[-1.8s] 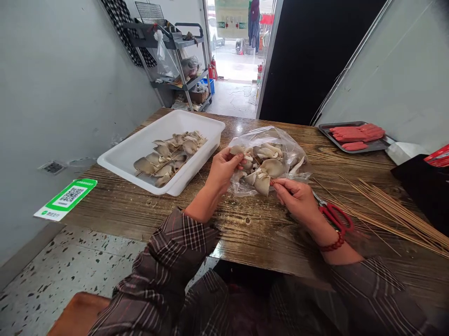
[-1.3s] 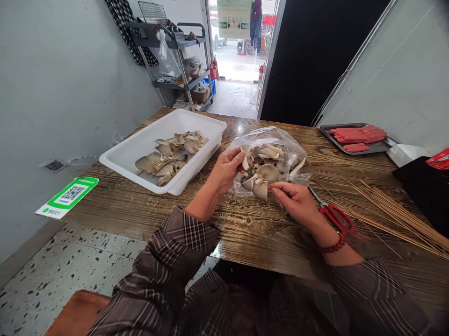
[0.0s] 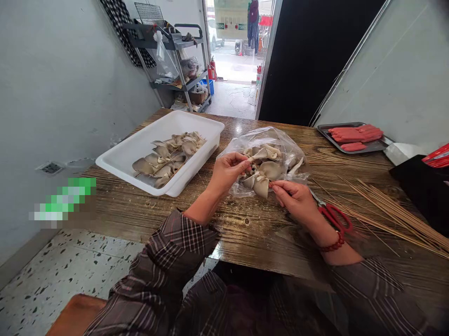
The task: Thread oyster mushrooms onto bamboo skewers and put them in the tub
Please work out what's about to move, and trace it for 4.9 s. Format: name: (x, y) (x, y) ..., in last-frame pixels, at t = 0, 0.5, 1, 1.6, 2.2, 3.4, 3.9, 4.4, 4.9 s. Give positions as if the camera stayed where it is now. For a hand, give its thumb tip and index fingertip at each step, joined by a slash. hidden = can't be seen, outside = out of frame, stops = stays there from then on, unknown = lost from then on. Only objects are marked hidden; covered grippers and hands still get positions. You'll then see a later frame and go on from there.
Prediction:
bamboo skewer with oyster mushrooms: (261, 185) (263, 185) (255, 180) (254, 179) (275, 175) (271, 177) (269, 181) (263, 188) (262, 188)
oyster mushroom piece: (258, 156) (263, 165) (262, 165) (261, 165) (274, 164) (272, 165) (269, 170) (260, 175) (259, 175)
left hand: (254, 162)/(249, 162) (261, 171)/(259, 172) (259, 164)/(258, 164) (258, 163)/(257, 167) (251, 161)/(255, 159) (241, 168)/(245, 157) (239, 163)/(243, 153) (242, 155)/(241, 154) (248, 157)/(244, 155)
right hand: (273, 187)/(265, 188) (273, 186)/(265, 187) (269, 187)/(262, 186) (269, 189)/(260, 184) (284, 179)/(279, 182) (283, 180)/(279, 181) (280, 183)/(276, 187) (275, 188)/(272, 193) (274, 188)/(270, 192)

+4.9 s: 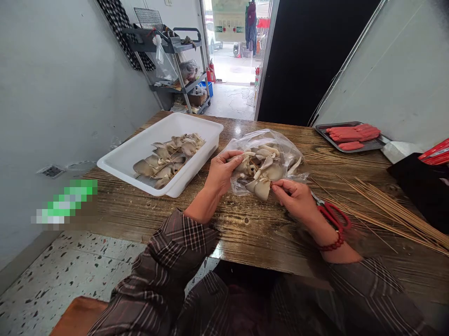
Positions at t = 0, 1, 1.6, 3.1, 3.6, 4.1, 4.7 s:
bamboo skewer with oyster mushrooms: (262, 188) (260, 188) (261, 188) (284, 172) (278, 177) (264, 190) (262, 188)
small oyster mushroom piece: (246, 156) (261, 165) (262, 168) (270, 158) (265, 165) (251, 179) (248, 177)
broad oyster mushroom piece: hidden hidden hidden (237, 152) (241, 154) (243, 152) (248, 154)
left hand: (247, 157)/(243, 155) (255, 170)/(252, 170) (257, 166)/(256, 170) (236, 151)/(237, 149) (239, 159)/(240, 151) (238, 153)/(232, 153) (242, 156)/(236, 157)
right hand: (273, 187)/(269, 191) (269, 187)/(267, 194) (269, 187)/(271, 196) (293, 174)/(291, 181) (288, 177)/(285, 183) (273, 188)/(277, 200) (272, 188)/(277, 202)

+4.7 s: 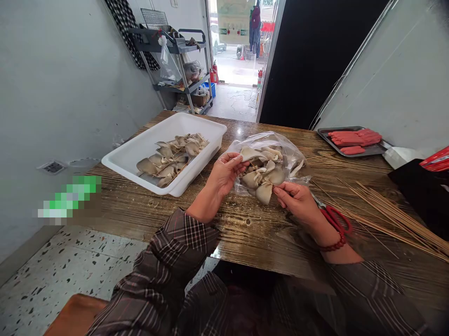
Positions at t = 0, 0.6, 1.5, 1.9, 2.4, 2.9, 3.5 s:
bamboo skewer with oyster mushrooms: (264, 189) (267, 190) (264, 189) (264, 188) (260, 183) (262, 184) (270, 173)
broad oyster mushroom piece: (251, 155) (255, 158) (261, 163) (260, 163) (253, 160) (256, 161) (256, 156)
left hand: (245, 156)/(239, 157) (251, 161)/(245, 161) (259, 169)/(252, 168) (257, 162)/(258, 168) (253, 159)/(254, 166) (257, 163)/(253, 173) (254, 161)/(256, 154)
right hand: (274, 189)/(279, 203) (277, 189)/(283, 203) (276, 189)/(281, 202) (274, 188)/(278, 202) (276, 188)/(268, 184) (274, 188)/(265, 185) (281, 185)/(271, 179)

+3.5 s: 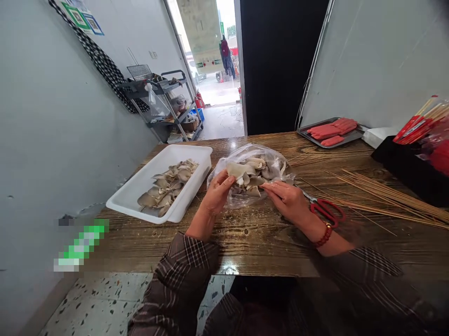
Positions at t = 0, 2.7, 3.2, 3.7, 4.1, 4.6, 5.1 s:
bamboo skewer with oyster mushrooms: (251, 184) (178, 196) (164, 210) (163, 201) stops
right hand: (267, 191)/(257, 188) (186, 184)/(183, 188) (167, 202)/(163, 211) (181, 176)/(177, 180) (284, 164)/(283, 164) (317, 184)/(316, 185) (329, 158)/(326, 156)

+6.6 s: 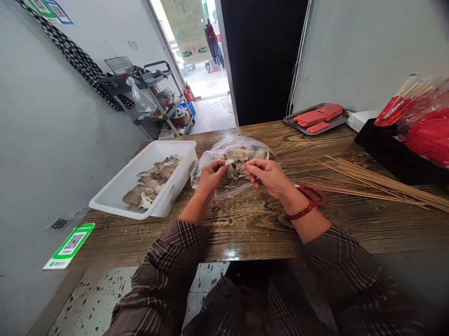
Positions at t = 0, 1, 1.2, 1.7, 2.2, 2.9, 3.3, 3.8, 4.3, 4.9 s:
thin bamboo skewer: (243, 168) (231, 178) (232, 178) (235, 178) (236, 178) (234, 179) (237, 175) (255, 157) (252, 158) (242, 170)
white-stemmed oyster mushroom piece: (229, 164) (221, 170) (222, 169) (226, 169) (231, 174) (229, 172) (232, 174) (250, 158) (248, 159) (235, 171)
beige oyster mushroom piece: hidden hidden hidden hidden hidden hidden hidden hidden (226, 161) (219, 170)
left hand: (228, 166)/(229, 166) (223, 171)/(223, 168) (224, 171)/(222, 169) (225, 173)/(222, 172) (232, 178)/(230, 176) (227, 172)/(228, 176) (227, 171)/(231, 172) (228, 167)/(230, 164) (226, 165)/(222, 166) (214, 166)/(211, 166)
right hand: (243, 167)/(242, 170) (236, 185)/(230, 184) (236, 184)/(231, 184) (237, 183)/(233, 185) (235, 181)/(236, 185) (235, 183)/(231, 183) (238, 178)/(234, 179) (255, 159)/(252, 157) (252, 160)/(249, 160) (243, 174)/(242, 173)

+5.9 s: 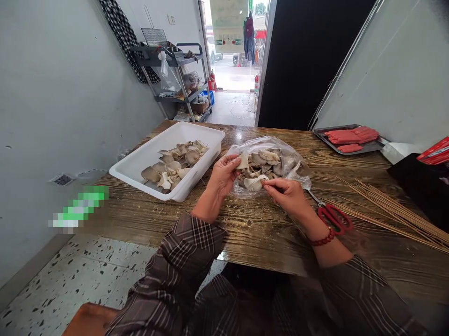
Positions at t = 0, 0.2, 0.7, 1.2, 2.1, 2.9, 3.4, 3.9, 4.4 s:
thin bamboo skewer: (262, 181) (262, 181) (264, 179) (265, 179) (278, 178) (264, 180) stops
white-stemmed oyster mushroom piece: (254, 183) (254, 183) (256, 181) (257, 181) (278, 169) (256, 182) (256, 182) (258, 182) (260, 181)
beige oyster mushroom piece: (243, 162) (243, 161) (245, 157) (251, 158) (251, 160) (249, 161) (251, 160) (252, 161) (254, 163)
left hand: (243, 158)/(237, 157) (241, 155)/(240, 155) (248, 163)/(246, 157) (251, 164)/(250, 162) (247, 161)/(242, 161) (248, 161)/(243, 161) (249, 161)/(242, 162) (251, 164)/(245, 163) (253, 165)/(248, 165)
right hand: (265, 187)/(259, 187) (265, 187)/(259, 187) (267, 186)/(261, 185) (267, 185)/(262, 184) (277, 177)/(269, 179) (266, 186)/(261, 187) (266, 185)/(261, 186) stops

